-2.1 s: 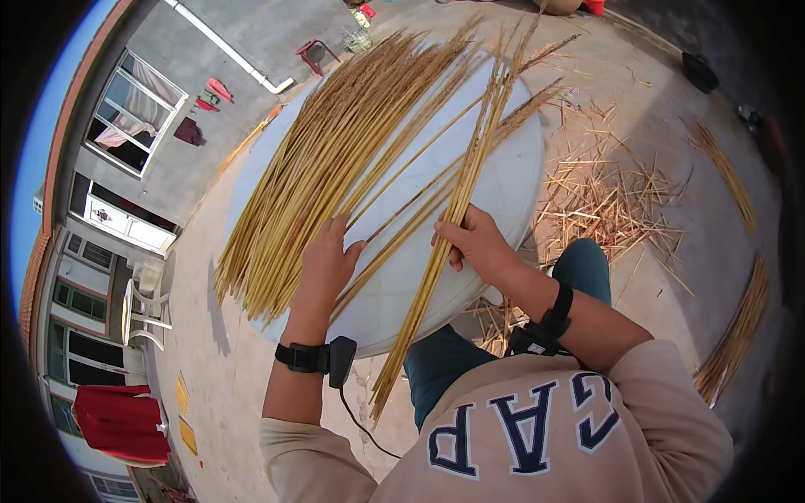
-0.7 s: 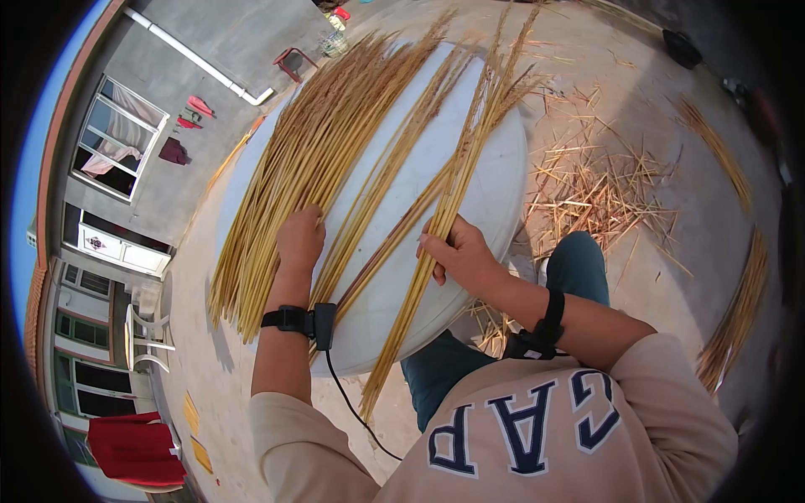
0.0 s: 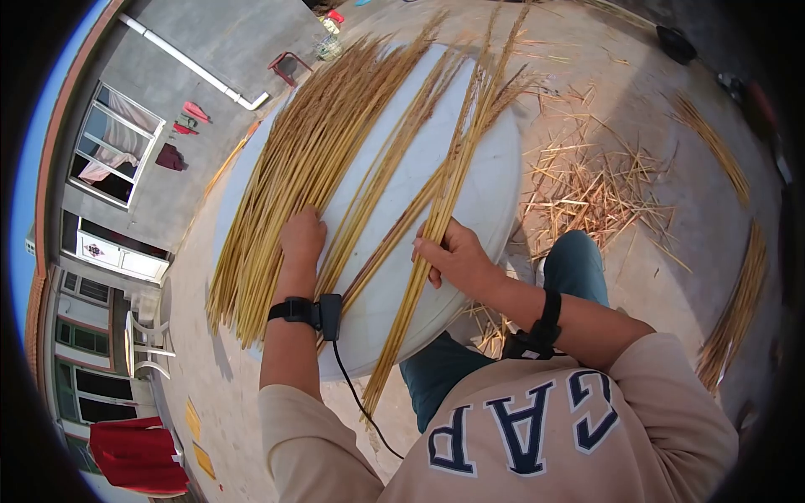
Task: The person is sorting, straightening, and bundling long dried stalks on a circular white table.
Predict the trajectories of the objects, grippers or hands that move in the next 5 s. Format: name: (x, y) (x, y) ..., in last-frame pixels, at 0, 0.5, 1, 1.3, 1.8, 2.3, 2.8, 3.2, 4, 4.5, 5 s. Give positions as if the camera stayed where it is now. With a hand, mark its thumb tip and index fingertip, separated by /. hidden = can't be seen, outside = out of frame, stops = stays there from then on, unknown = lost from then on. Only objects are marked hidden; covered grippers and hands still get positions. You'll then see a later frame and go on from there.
bundle of dried stalks: (441, 210) (443, 209) (439, 213) (432, 215) (427, 235) (430, 231) (432, 227) (431, 231) (436, 257) (431, 246) (432, 237)
left hand: (319, 221)/(315, 217) (320, 231)/(315, 231) (368, 293)/(367, 292) (393, 319)/(390, 316) (403, 328)/(396, 326) (310, 259)/(308, 247) (321, 249)/(318, 250) (304, 247)/(305, 244) (404, 291)/(412, 274) (361, 288)/(362, 278) (300, 269)/(297, 264)

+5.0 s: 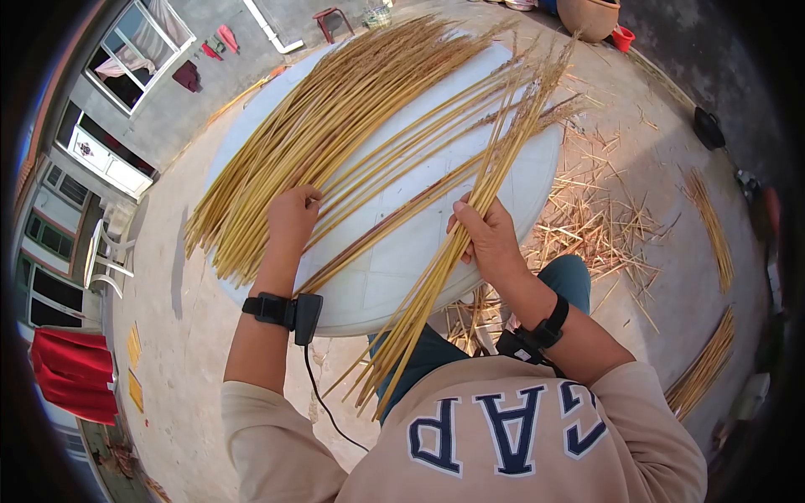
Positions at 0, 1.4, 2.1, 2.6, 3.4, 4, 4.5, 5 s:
left hand: (317, 204)/(315, 199) (346, 215)/(347, 209) (316, 202)/(313, 200) (411, 272)/(424, 256) (324, 200)/(319, 198) (413, 277)/(425, 259) (346, 229)/(352, 209) (358, 232)/(358, 219)

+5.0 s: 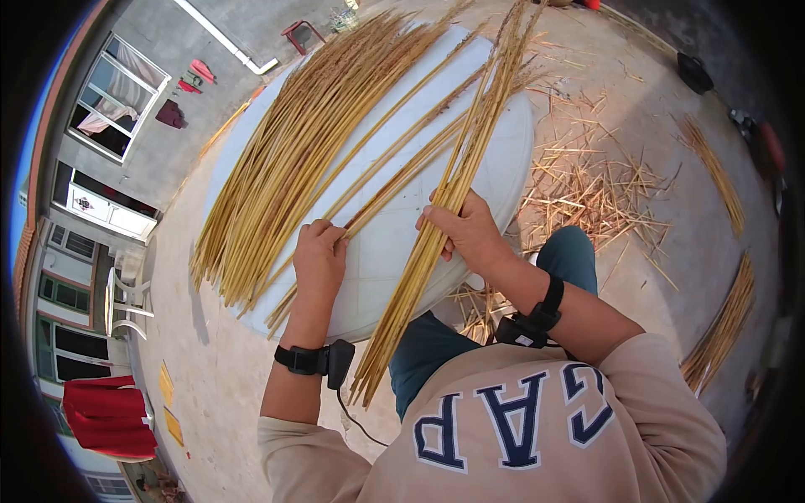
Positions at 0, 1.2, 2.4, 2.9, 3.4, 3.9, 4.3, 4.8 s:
left hand: (344, 243)/(341, 231) (392, 276)/(399, 254) (305, 221)/(308, 214) (396, 282)/(402, 254) (332, 234)/(336, 226) (321, 202)/(318, 197) (309, 197)/(304, 194) (304, 202)/(293, 188)

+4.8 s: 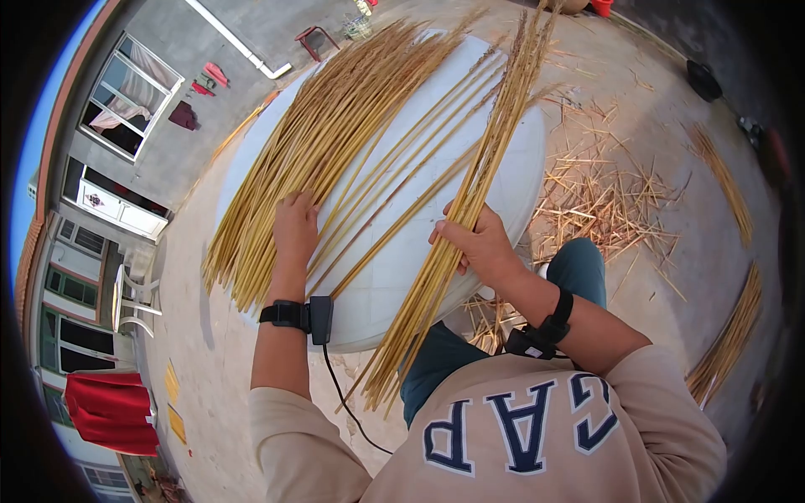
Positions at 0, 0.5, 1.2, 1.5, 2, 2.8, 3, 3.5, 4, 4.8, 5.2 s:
left hand: (320, 210)/(309, 196) (338, 239)/(335, 214) (309, 216)/(304, 209) (346, 236)/(349, 228) (416, 277)/(431, 256) (350, 246)/(352, 222) (335, 233)/(336, 215) (334, 209)/(328, 209) (361, 231)/(362, 235) (382, 237)/(383, 239) (408, 240)/(412, 245)

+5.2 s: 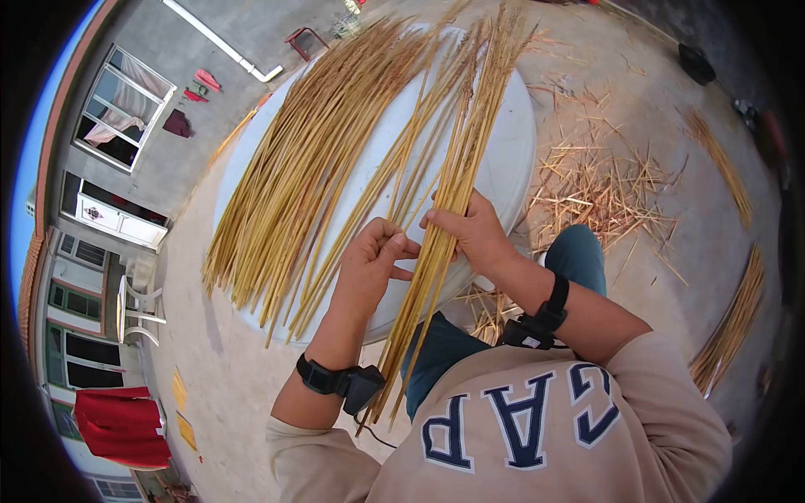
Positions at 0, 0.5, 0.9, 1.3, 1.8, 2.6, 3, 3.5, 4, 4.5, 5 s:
left hand: (399, 234)/(403, 239) (420, 240)/(419, 248) (367, 261)/(364, 253) (313, 246)/(311, 242) (312, 222)/(305, 218) (358, 236)/(363, 236) (415, 262)/(419, 247) (338, 214)/(314, 191) (332, 221)/(328, 200) (308, 202)/(304, 199) (289, 210)/(292, 210)

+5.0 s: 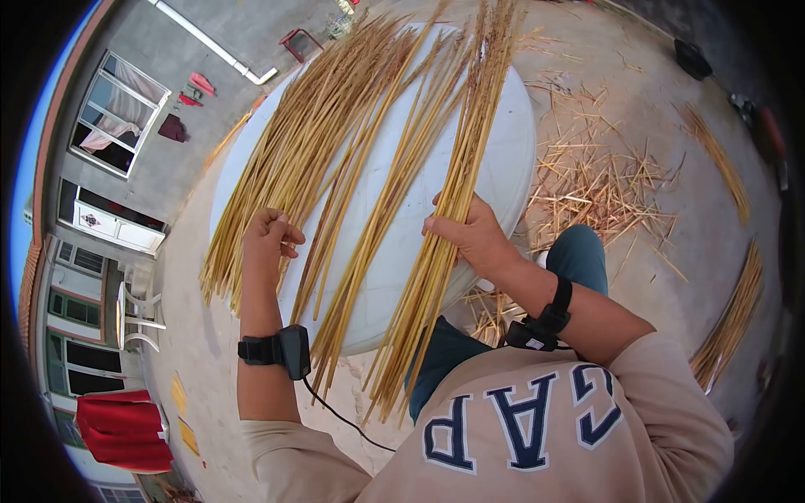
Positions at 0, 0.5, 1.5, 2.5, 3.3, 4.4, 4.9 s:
bundle of dried stalks: (453, 206) (455, 208) (463, 204) (264, 68) (269, 45) (206, 90) (184, 232)
left hand: (286, 217)/(289, 217) (406, 269)/(409, 259) (370, 279)/(386, 251) (355, 196)/(319, 121) (409, 181)/(390, 154) (341, 183)/(346, 185) (257, 213)/(263, 206)
right hand: (430, 224)/(435, 206) (434, 218)/(435, 206) (437, 211)/(444, 193) (228, 82)/(237, 55) (227, 132)/(243, 119) (237, 188)/(255, 141) (358, 138)/(368, 130)

